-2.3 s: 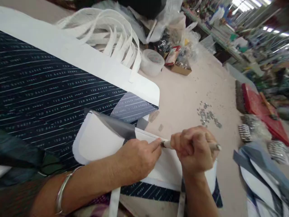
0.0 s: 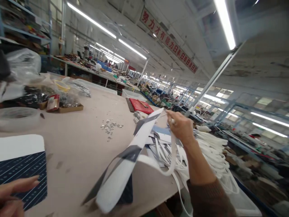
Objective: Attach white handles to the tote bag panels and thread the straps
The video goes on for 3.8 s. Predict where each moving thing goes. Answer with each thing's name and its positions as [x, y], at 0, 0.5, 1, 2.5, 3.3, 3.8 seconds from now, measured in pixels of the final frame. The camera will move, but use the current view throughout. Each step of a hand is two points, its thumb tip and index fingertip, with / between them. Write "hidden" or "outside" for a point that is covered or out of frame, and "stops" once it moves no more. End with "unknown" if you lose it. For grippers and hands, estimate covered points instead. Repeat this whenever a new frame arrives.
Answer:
navy and white tote panel with handle: [131, 154] [167, 136] [156, 136] stops
navy and white tote panel with handle: [23, 163] [23, 163] [23, 163] outside outside outside
white-handled hand tool: [173, 121] hidden hidden hidden [152, 157] [152, 157]
right hand: [169, 119]/[165, 113] [183, 137]/[184, 141] unknown

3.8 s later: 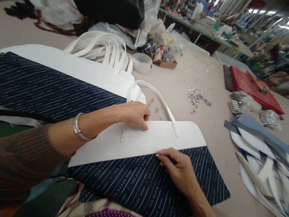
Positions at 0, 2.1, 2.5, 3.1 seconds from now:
navy and white tote panel with handle: [147, 160] [141, 157] [137, 164] [136, 162]

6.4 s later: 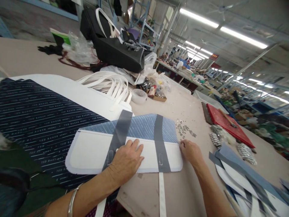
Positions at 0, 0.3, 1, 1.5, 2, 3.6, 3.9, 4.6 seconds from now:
navy and white tote panel with handle: [129, 145] [131, 148] [139, 155] [138, 154] [139, 154] [140, 153] [142, 154] [139, 153]
white-handled hand tool: [233, 204] [233, 204] [233, 204] [233, 204] [233, 204] [233, 198] [234, 182] [161, 149]
left hand: [142, 156]/[142, 148] [142, 162]/[143, 153] [149, 170]/[148, 160] [148, 169]/[148, 158] [147, 168]/[146, 161] [146, 164]/[150, 156] [147, 166]/[150, 157] [148, 166]/[150, 157]
right hand: [183, 144]/[181, 144] [176, 143]/[174, 143] [154, 149]/[153, 152] [150, 153]/[147, 154] [150, 152]/[148, 154] [232, 201]/[234, 199] [239, 177]/[237, 175] [180, 140]/[178, 143]

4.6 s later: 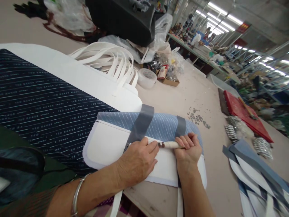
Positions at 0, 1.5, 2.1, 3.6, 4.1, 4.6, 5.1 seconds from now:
navy and white tote panel with handle: [147, 145] [122, 153] [112, 153] outside outside [277, 183] [277, 183]
white-handled hand tool: [174, 145] [145, 137] [145, 143] hidden hidden hidden outside
handful of metal snap fasteners: hidden hidden hidden hidden [147, 173] [132, 166] hidden
left hand: [157, 161]/[159, 150] [155, 158]/[154, 153] [154, 158]/[152, 155] unknown
right hand: [195, 133]/[193, 137] [147, 120]/[144, 129] [160, 121]/[155, 130] outside unknown

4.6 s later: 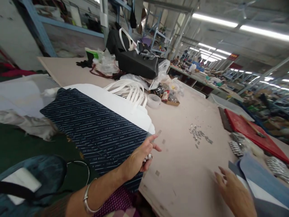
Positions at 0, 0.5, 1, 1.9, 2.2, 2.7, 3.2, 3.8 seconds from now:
navy and white tote panel with handle: [102, 124] [102, 124] [102, 124] [105, 123] [108, 127] [151, 169] [153, 188] [149, 188]
handful of metal snap fasteners: [148, 158] hidden hidden [101, 126] hidden hidden hidden hidden
left hand: [153, 143]/[158, 136] [145, 142]/[152, 134] [134, 134]/[143, 128] [112, 120]/[114, 120] [109, 126]/[112, 124] [134, 136]/[136, 134] [158, 156]/[158, 147] [162, 152]/[160, 149]
right hand: [217, 171]/[214, 168] [148, 157]/[141, 156] [136, 144]/[132, 143] [146, 130]/[147, 129] [143, 129]/[146, 134] [216, 177]/[218, 181] [173, 183]/[172, 185] [170, 182]/[169, 184]

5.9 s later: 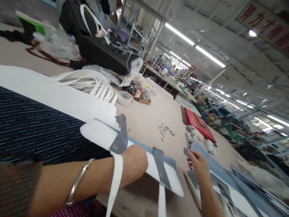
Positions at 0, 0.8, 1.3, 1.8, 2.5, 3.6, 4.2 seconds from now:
navy and white tote panel with handle: [133, 154] [125, 166] [127, 166] [129, 165] stops
left hand: [138, 164]/[139, 172] [132, 190]/[137, 173] [134, 193]/[137, 174] [136, 196]/[138, 173] [138, 190]/[137, 161] [137, 182]/[138, 159] [138, 182]/[138, 159]
right hand: [188, 150]/[187, 151] [165, 141]/[163, 141] [162, 141]/[162, 143] [143, 150]/[144, 152] [139, 157]/[138, 159] stops

